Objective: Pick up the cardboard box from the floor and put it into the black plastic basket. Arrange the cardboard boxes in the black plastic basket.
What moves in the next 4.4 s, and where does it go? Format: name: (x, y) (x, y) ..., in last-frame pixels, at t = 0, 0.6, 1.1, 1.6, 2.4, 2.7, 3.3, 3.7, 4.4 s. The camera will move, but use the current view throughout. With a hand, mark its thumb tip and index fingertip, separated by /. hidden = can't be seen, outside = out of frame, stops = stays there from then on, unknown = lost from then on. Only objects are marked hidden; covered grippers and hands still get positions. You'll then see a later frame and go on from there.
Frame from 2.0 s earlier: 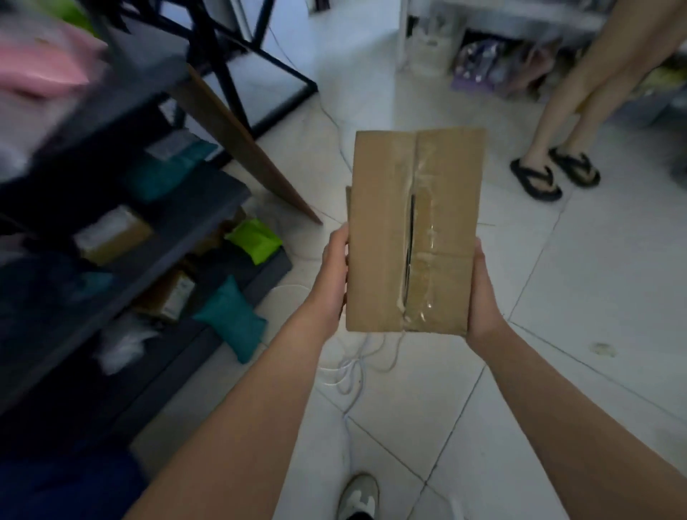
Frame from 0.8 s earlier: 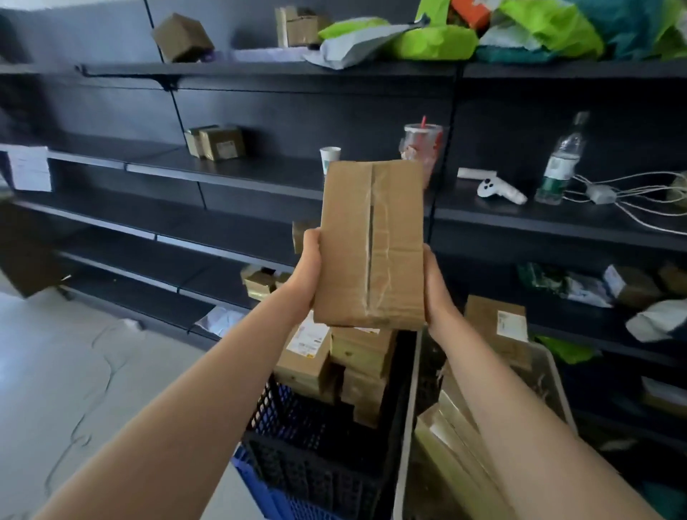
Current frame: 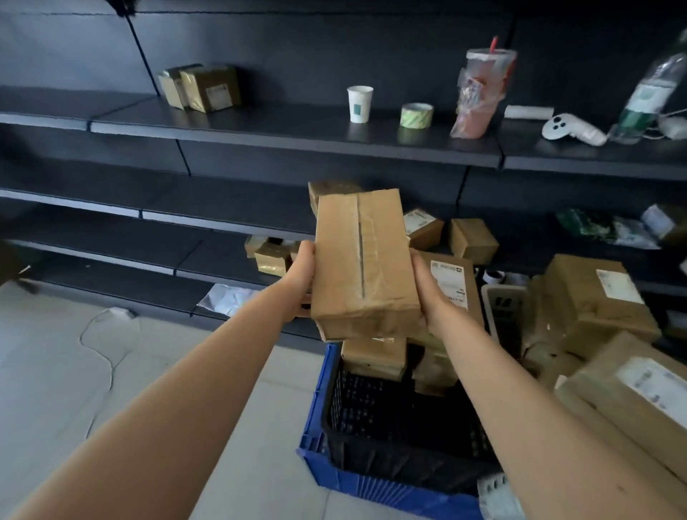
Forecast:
plain taped cardboard box: (364, 264) (414, 299) (425, 345) (426, 378) (408, 397) (407, 404) (397, 406) (388, 409) (388, 409)
left hand: (315, 241)/(332, 267) (364, 283)/(377, 306) (387, 380)/(398, 388) (429, 418)/(447, 439) (433, 426)/(423, 439) (409, 402)/(387, 426) (393, 382)/(385, 381) (443, 310)/(442, 313) (463, 221)/(459, 223)
right hand: (405, 248)/(384, 260) (465, 283)/(442, 298) (493, 328)/(480, 348) (469, 338)/(452, 348) (428, 363)/(407, 355) (444, 391)/(432, 370) (416, 388)/(411, 374) (482, 336)/(475, 330) (508, 239)/(504, 236)

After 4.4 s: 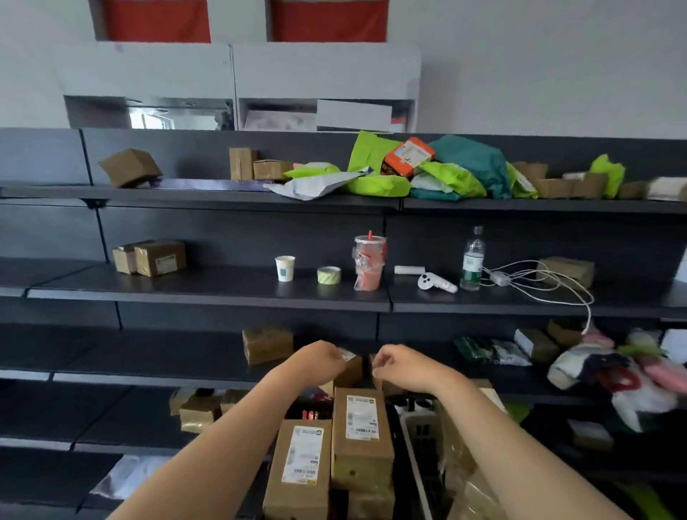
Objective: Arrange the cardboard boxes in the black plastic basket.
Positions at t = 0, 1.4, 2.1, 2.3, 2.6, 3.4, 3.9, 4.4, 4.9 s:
labeled cardboard box with yellowish tape: (362, 431) (363, 432) (368, 440) (374, 437) (370, 448) (377, 497) outside outside outside
left hand: (342, 360)/(343, 362) (334, 423)/(334, 427) (344, 437)/(343, 441) (351, 428)/(350, 432) (334, 437)/(334, 443) (362, 427)/(362, 435) (369, 474)/(367, 464) (366, 466)/(372, 475) (297, 470)/(279, 478)
right hand: (372, 371)/(371, 368) (376, 423)/(386, 431) (378, 445)/(388, 443) (388, 438)/(396, 442) (393, 424)/(402, 447) (402, 432)/(415, 477) (410, 483)/outside (386, 450)/(401, 485) (317, 439)/(332, 459)

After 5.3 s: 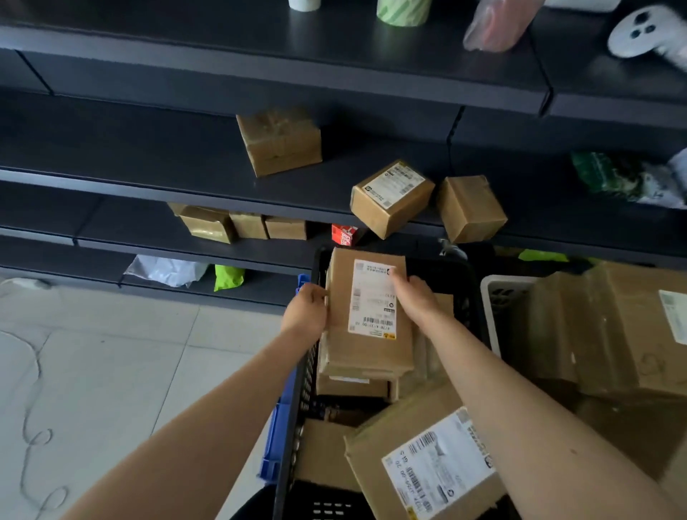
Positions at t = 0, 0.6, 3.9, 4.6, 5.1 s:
cardboard box with white shipping label: (368, 313) (452, 307) (493, 312) stops
cardboard box with white shipping label: (352, 384) (352, 384) (362, 310) (361, 312) (367, 316)
left hand: (316, 295)/(326, 293) (414, 292)/(410, 287) (342, 296)/(339, 329) (347, 295)/(338, 332) (349, 298)/(343, 333)
right hand: (392, 267)/(394, 284) (486, 257)/(490, 251) (405, 298)/(400, 311) (400, 293)/(382, 312) (401, 297)/(381, 314)

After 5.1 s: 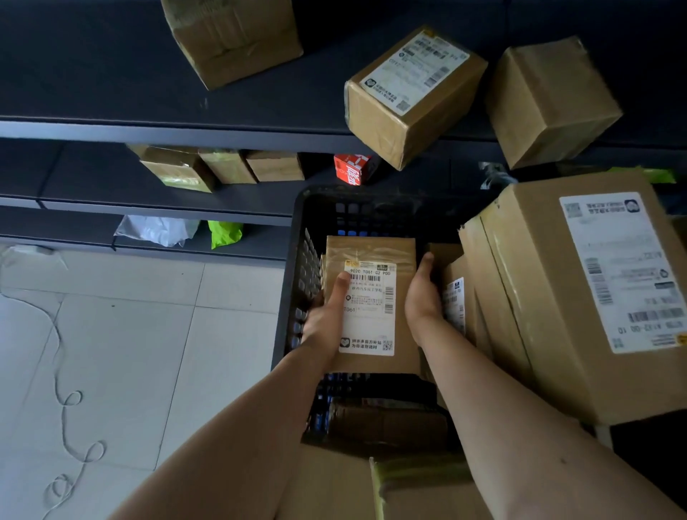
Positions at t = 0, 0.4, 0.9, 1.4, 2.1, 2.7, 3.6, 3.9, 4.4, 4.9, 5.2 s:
cardboard box with white shipping label: (596, 295) (596, 295) (596, 295) (596, 295) (596, 295) (596, 295) (387, 270) (381, 288) (362, 345) stops
cardboard box with white shipping label: (370, 305) (369, 305) (377, 287) (369, 321) (365, 290) (344, 308) (350, 405) stops
taped cardboard box with white shipping label: (462, 306) (462, 306) (462, 306) (462, 306) (462, 306) (462, 306) (462, 306) (491, 328) (495, 326) (567, 270) (582, 206)
left hand: (347, 267)/(348, 309) (316, 273)/(343, 306) (330, 267)/(365, 286) (314, 304)/(352, 309) (320, 255)/(318, 255) (405, 281)/(412, 263) (341, 243)/(320, 243) (348, 262)/(337, 219) (461, 346)/(464, 319) (521, 282)/(467, 222) (474, 141)/(475, 162)
right hand: (429, 255)/(400, 279) (417, 260)/(394, 288) (433, 204)/(423, 255) (406, 226)/(426, 268) (430, 234)/(402, 272) (422, 210)/(419, 207) (421, 250)/(435, 252) (504, 289)/(555, 271) (459, 335)/(539, 283) (642, 246)/(649, 226) outside/(630, 178)

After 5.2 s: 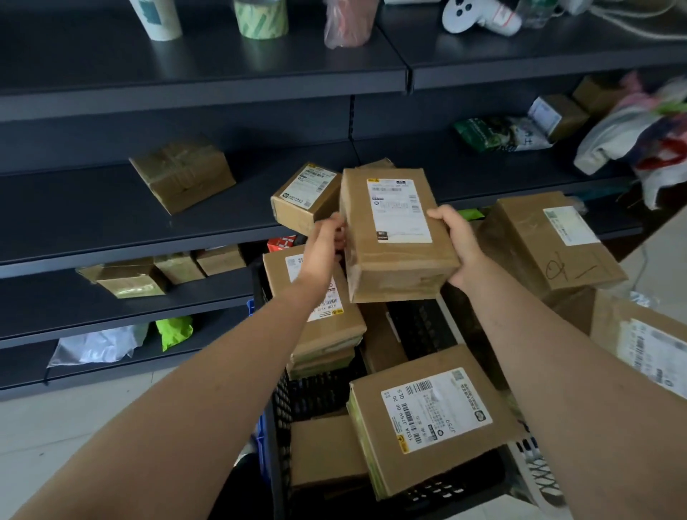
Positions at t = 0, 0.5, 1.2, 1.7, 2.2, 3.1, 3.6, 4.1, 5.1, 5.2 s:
taped cardboard box with white shipping label: (395, 233) (316, 254) (309, 253) (309, 253) (309, 253) (309, 253) (309, 253) (309, 253) (395, 244) (396, 247)
small brown cardboard box with label: (381, 341) (381, 341) (381, 341) (388, 314) (372, 316) (379, 325) (379, 324) (388, 320) hidden hidden
left hand: (338, 215)/(345, 224) (281, 241)/(271, 241) (409, 220)/(418, 210) (384, 308)/(379, 311) (396, 319)/(346, 305) (373, 330)/(352, 329) (384, 321)/(377, 329) (397, 234)/(392, 239) (387, 255)/(361, 226) (390, 265)/(359, 238)
right hand: (425, 214)/(409, 218) (340, 233)/(332, 242) (409, 243)/(398, 261) (386, 296)/(381, 298) (379, 295)/(373, 306) (368, 317)/(372, 313) (378, 307)/(374, 317) (397, 244)/(391, 251) (423, 253)/(425, 244) (422, 254)/(425, 246)

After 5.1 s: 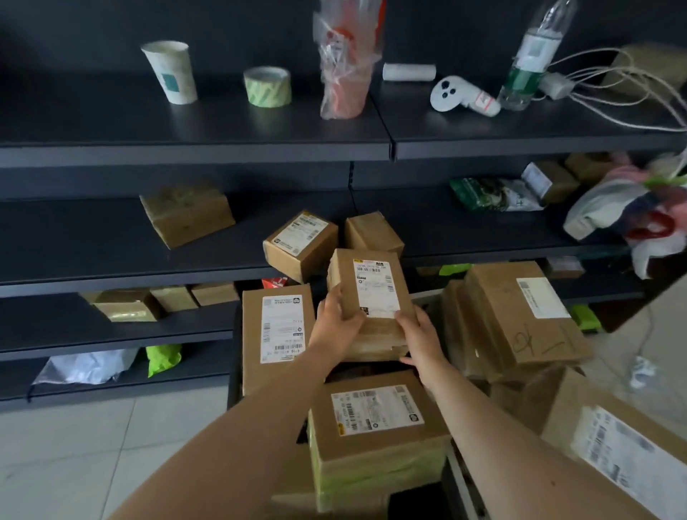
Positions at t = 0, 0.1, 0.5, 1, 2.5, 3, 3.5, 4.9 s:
labeled cardboard box with yellowish tape: (378, 429) (378, 429) (378, 429) (378, 429) (407, 435) (419, 399) (431, 357) (378, 344)
taped cardboard box with white shipping label: (370, 300) (372, 302) (364, 320) (358, 353) (358, 347) stops
left hand: (360, 311)/(340, 279) (364, 320)/(337, 290) (342, 325)/(318, 298) (361, 381)/(355, 381) (379, 393)/(352, 398) (372, 359)/(366, 368) (384, 340)/(373, 349) (368, 366)/(336, 323)
right hand: (397, 311)/(401, 301) (397, 312)/(402, 302) (392, 321)/(391, 328) (373, 371)/(368, 368) (412, 371)/(419, 380) (410, 326)/(427, 349) (417, 316)/(428, 324) (404, 335)/(403, 303)

